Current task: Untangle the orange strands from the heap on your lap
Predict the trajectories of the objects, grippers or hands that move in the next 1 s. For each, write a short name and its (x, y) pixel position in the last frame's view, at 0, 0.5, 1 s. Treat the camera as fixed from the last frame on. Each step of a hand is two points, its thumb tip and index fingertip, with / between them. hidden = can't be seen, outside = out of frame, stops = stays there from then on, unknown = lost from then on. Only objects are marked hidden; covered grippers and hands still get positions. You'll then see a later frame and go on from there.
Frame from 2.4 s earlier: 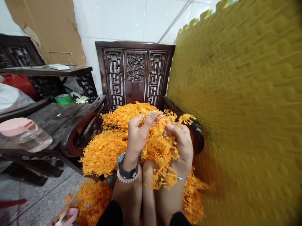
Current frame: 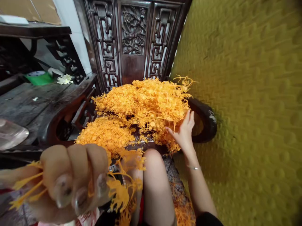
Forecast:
small bunch of orange plastic strands: (118, 185) (133, 172) (133, 142)
large tangled heap of orange strands: (151, 105) (146, 116) (157, 92)
left hand: (24, 168)/(40, 198) (107, 111)/(119, 129) (98, 110)/(108, 121)
right hand: (167, 126)/(189, 110) (143, 141)/(140, 141) (151, 97)/(153, 88)

